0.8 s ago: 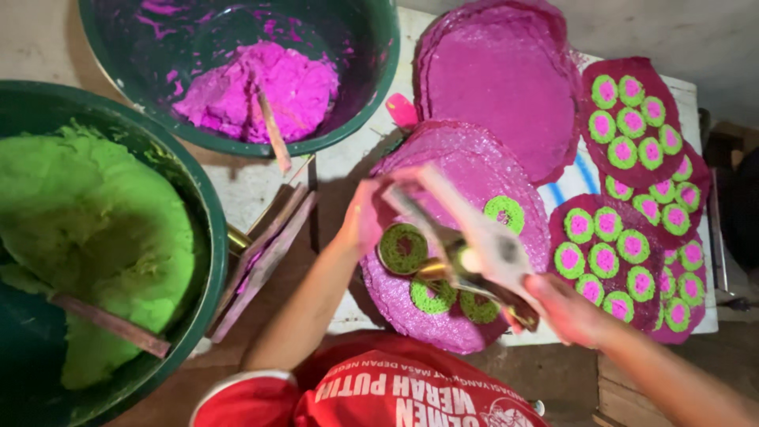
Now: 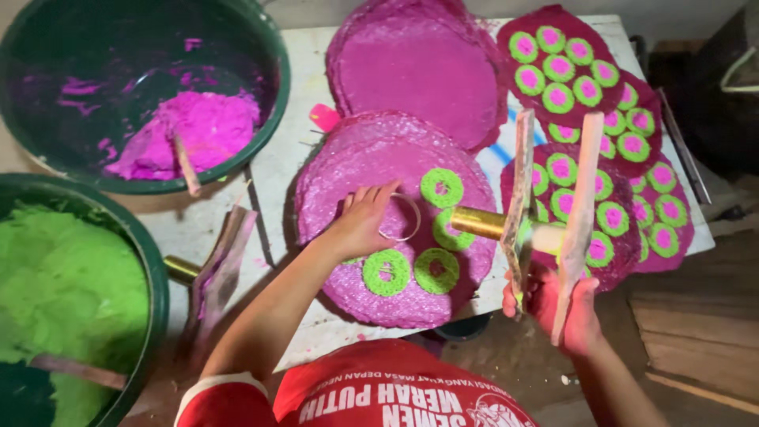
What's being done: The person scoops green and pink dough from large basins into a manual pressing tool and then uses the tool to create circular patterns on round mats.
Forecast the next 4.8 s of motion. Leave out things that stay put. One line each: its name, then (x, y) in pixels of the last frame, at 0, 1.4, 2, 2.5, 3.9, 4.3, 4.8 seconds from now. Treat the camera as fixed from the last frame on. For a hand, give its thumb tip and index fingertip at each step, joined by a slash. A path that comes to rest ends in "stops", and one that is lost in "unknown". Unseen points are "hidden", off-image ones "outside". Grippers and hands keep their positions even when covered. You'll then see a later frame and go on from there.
wooden dough press with brass barrel (green dough): (546, 231) (436, 201) (442, 195) (458, 181) (427, 207) (373, 180) (382, 174)
thin ring mold: (398, 217) (410, 231) (410, 231) (410, 232) (366, 204) stops
left hand: (394, 247)/(397, 180) (343, 151)/(359, 155) (356, 148)/(370, 152) (395, 184)/(404, 191) (358, 190)/(366, 165) (281, 128)/(295, 144) (302, 131)/(310, 146)
right hand: (602, 284)/(508, 274) (470, 211)/(488, 238) (477, 207)/(493, 234) (495, 208)/(495, 229) (467, 225)/(449, 258) (403, 181)/(417, 210) (412, 178)/(432, 200)

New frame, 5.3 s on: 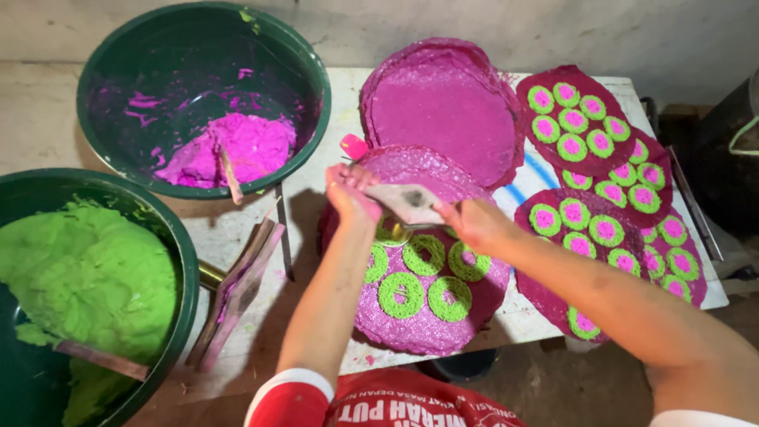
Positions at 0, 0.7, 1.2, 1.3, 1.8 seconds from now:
wooden dough press with brass barrel (green dough): (408, 203) (431, 187) (478, 186) (489, 199) (540, 234)
left hand: (339, 161)/(343, 173) (373, 176)/(383, 199) (389, 224)/(383, 185) (399, 236)/(390, 189) (420, 216)/(412, 211)
right hand: (436, 203)/(455, 233) (462, 202)/(458, 218) (504, 229)/(480, 248) (513, 245)/(480, 261) (551, 280)/(510, 285)

